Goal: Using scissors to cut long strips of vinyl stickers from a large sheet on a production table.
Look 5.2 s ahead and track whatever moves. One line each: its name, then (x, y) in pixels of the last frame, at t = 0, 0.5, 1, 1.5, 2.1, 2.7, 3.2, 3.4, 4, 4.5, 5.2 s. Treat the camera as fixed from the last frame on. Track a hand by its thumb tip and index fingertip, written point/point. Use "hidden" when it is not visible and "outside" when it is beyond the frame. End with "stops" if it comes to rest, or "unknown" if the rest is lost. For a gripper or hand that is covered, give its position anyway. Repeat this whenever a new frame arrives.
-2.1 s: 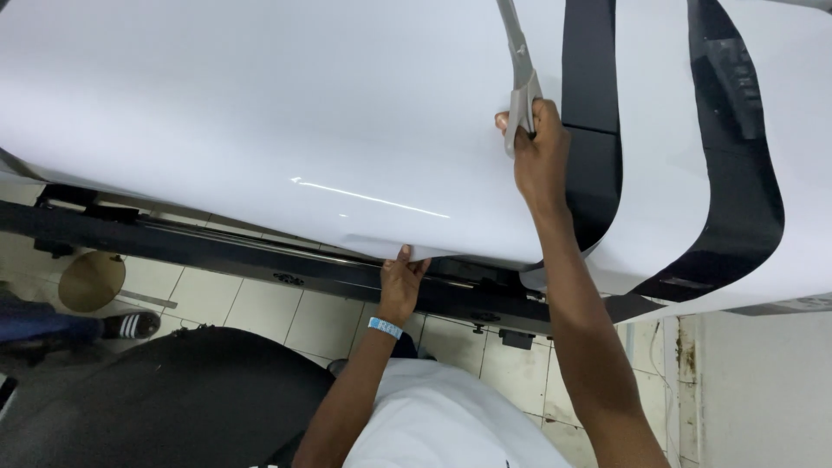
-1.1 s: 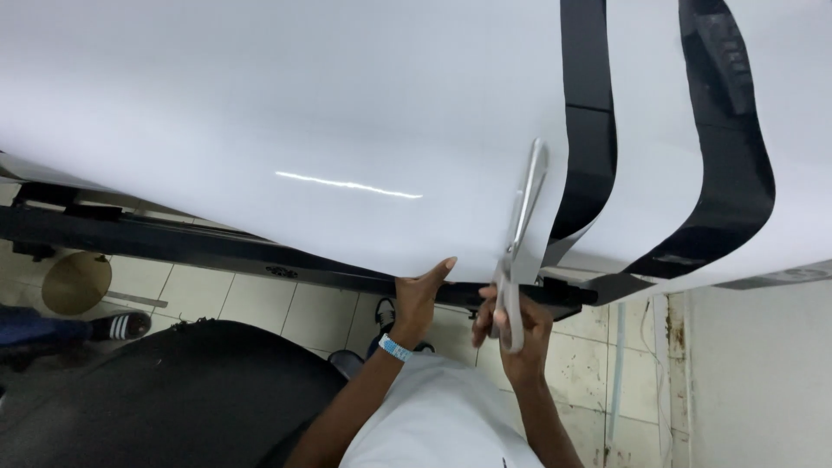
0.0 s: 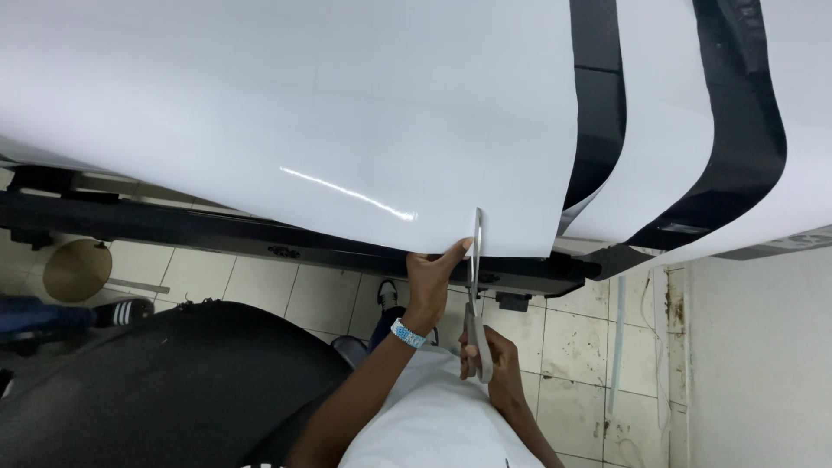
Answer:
large grey scissors: (474, 296) (474, 296) (474, 296) (475, 298) (475, 299) (478, 293) (479, 281) (478, 275) (480, 266) (483, 257) (485, 243)
left hand: (472, 240)/(445, 277) (472, 241)/(466, 264) (470, 242)/(450, 267) (470, 242)/(455, 272) (470, 248)/(482, 258) (472, 248)/(464, 276) (471, 246)/(446, 280) (470, 246)/(454, 278) (470, 246)/(450, 277) (469, 248)/(451, 280) (470, 250)/(461, 276)
right hand: (466, 343)/(460, 344) (458, 343)/(458, 344) (454, 343)/(456, 347) (456, 344)/(458, 352) (459, 345)/(460, 351) (463, 338)/(461, 344) (464, 325)/(463, 333) (466, 318)/(463, 329) (470, 310)/(465, 321) (475, 300)/(470, 313) (481, 289)/(476, 301)

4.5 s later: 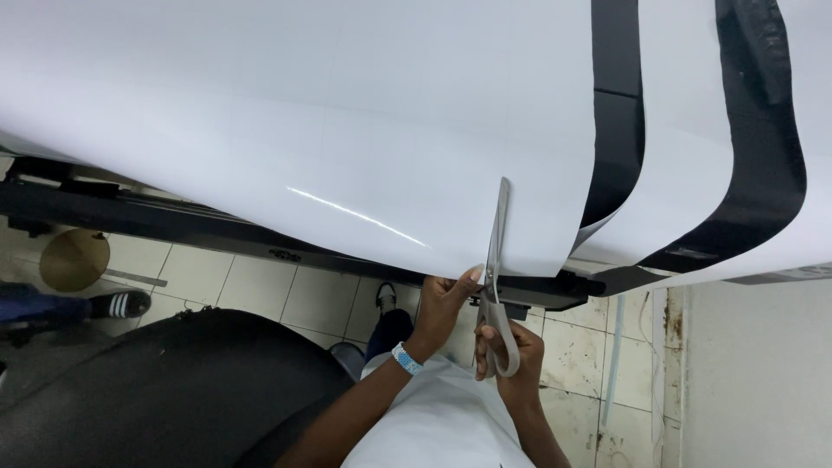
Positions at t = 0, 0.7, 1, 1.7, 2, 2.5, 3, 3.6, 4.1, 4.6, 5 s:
large grey scissors: (493, 281) (496, 267) (500, 263) (506, 254) (507, 247) (510, 235) (512, 224) (513, 208) (514, 193) (514, 178) (514, 166)
large white vinyl sheet: (306, 120) (304, 121) (304, 120) (300, 117) (297, 115) (297, 114) (298, 114) (302, 110) (301, 105) stops
left hand: (480, 272)/(459, 304) (480, 274)/(470, 300) (480, 273)/(492, 278) (482, 276)/(492, 292) (481, 275)/(492, 282) (479, 276)/(468, 309) (478, 278)/(487, 287) (476, 279)/(488, 281) (476, 279)/(486, 286) (476, 280)/(486, 287) (477, 279)/(443, 311)
right hand: (483, 326)/(477, 338) (490, 316)/(484, 325) (498, 313)/(490, 324) (514, 301)/(497, 317) (518, 292)/(499, 312) (525, 280)/(505, 301) (533, 268)/(510, 289) (537, 249)/(516, 275) (533, 232)/(514, 261) (535, 215)/(515, 243) (534, 199)/(516, 228)

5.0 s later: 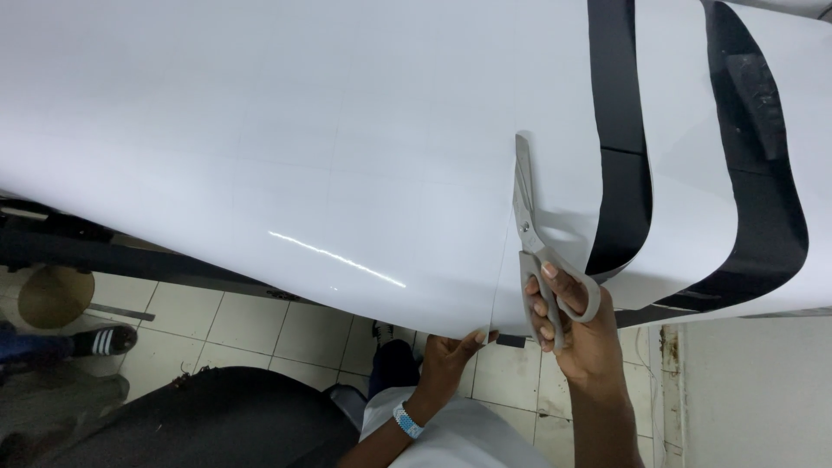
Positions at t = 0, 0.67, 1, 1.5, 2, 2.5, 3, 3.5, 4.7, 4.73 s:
large grey scissors: (526, 230) (524, 210) (524, 198) (525, 183) (526, 170) (528, 153) (528, 138) (527, 127) (528, 107) (528, 109)
large white vinyl sheet: (306, 156) (306, 157) (305, 157) (303, 157) (302, 154) (302, 154) (302, 153) (302, 153) (314, 122) (314, 122)
left hand: (487, 334)/(453, 367) (488, 336)/(452, 364) (487, 335)/(448, 362) (488, 334)/(449, 368) (488, 334)/(455, 360) (489, 334)/(451, 361) (490, 334)/(449, 362) (491, 331)/(449, 362) (490, 330)/(488, 311) (491, 343)/(477, 328)
right hand: (549, 265)/(530, 291) (549, 240)/(529, 267) (546, 228)/(528, 255) (546, 208)/(528, 237) (549, 192)/(529, 220) (549, 173)/(532, 202) (549, 153)/(533, 185) (548, 139)/(533, 172) (536, 116)/(532, 147) (536, 117)/(531, 148)

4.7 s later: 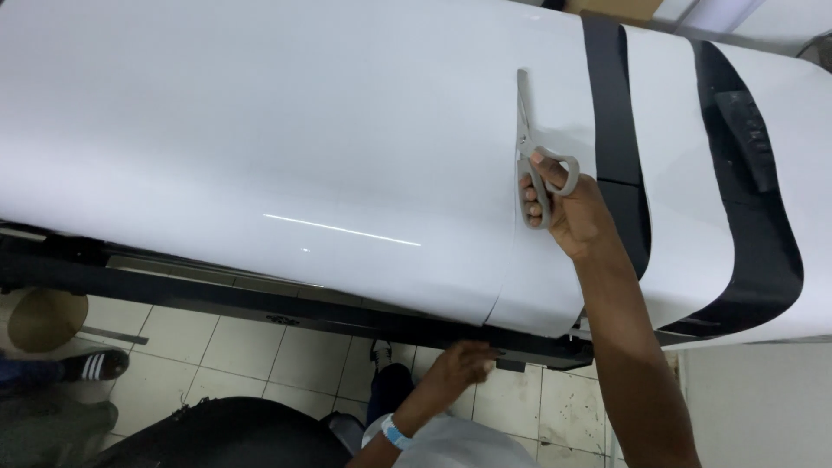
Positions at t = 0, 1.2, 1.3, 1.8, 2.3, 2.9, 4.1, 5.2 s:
large grey scissors: (526, 143) (511, 137) (511, 137) (521, 136) (520, 120) (520, 105) (517, 70) (517, 57)
large white vinyl sheet: (296, 156) (296, 156) (296, 156) (296, 156) (296, 156) (296, 156) (296, 156) (335, 114)
left hand: (492, 371)/(478, 355) (489, 186)/(502, 173) (488, 184)/(506, 167) (493, 176)/(498, 178) (492, 185)/(502, 183) (493, 192)/(508, 186) (493, 196)/(506, 189) (482, 174)/(511, 158)
right hand: (534, 152)/(530, 180) (528, 158)/(521, 190) (531, 155)/(517, 190) (540, 160)/(521, 192) (538, 142)/(519, 174) (539, 123)/(520, 155) (529, 84)/(517, 119) (521, 76)/(515, 107)

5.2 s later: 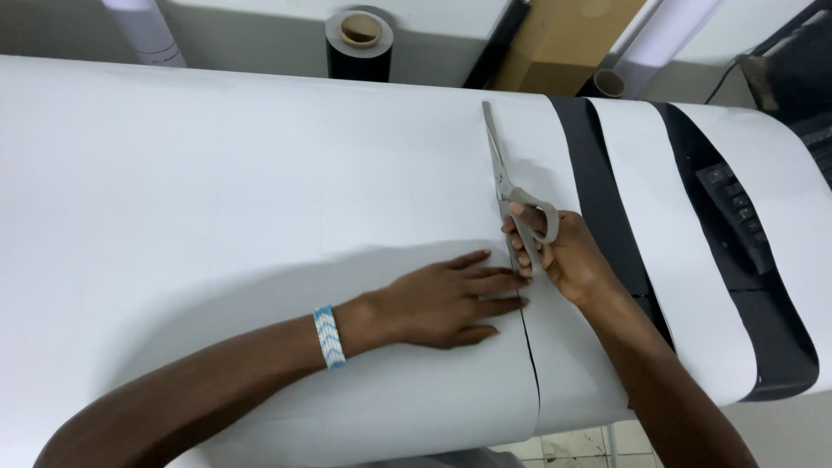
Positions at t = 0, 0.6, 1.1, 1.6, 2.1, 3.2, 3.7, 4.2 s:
large grey scissors: (503, 179) (519, 247) (521, 296) (521, 306) (515, 329) (520, 322) (518, 309) (518, 294)
large white vinyl sheet: (293, 255) (293, 284) (293, 287) (286, 279) (290, 291) (293, 275) stops
left hand: (493, 333)/(521, 302) (502, 436)/(535, 369) (480, 323)/(512, 280) (469, 364)/(484, 279) (476, 381)/(494, 357) (483, 413)/(518, 360) stops
right hand: (513, 205)/(509, 232) (527, 275)/(515, 303) (528, 335)/(513, 357) (527, 344)/(515, 374) (524, 367)/(507, 403) (539, 362)/(520, 397) (545, 349)/(520, 382) (541, 329)/(517, 361)

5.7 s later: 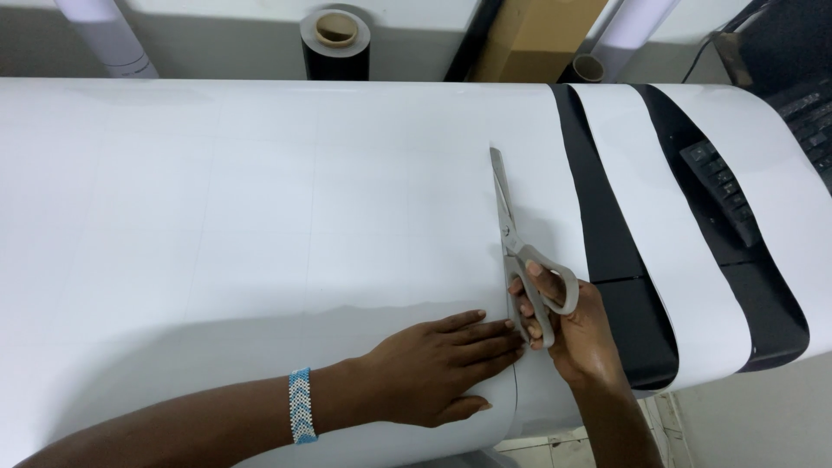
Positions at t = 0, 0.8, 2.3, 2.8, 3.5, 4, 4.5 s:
large grey scissors: (508, 234) (506, 212) (501, 174) (503, 180) (504, 244) (498, 256) (500, 250)
large white vinyl sheet: (289, 279) (289, 279) (289, 279) (285, 282) (281, 308) (272, 308) (270, 296)
left hand: (490, 408)/(521, 353) (489, 408)/(523, 352) (488, 406)/(524, 350) (414, 242)/(420, 185) (430, 352)/(419, 272) (473, 376)/(509, 366) (481, 362)/(509, 314)
right hand: (534, 262)/(512, 291) (527, 235)/(511, 263) (516, 189)/(508, 217) (510, 197)/(499, 225) (509, 273)/(499, 304) (516, 286)/(505, 316) (533, 273)/(522, 304)

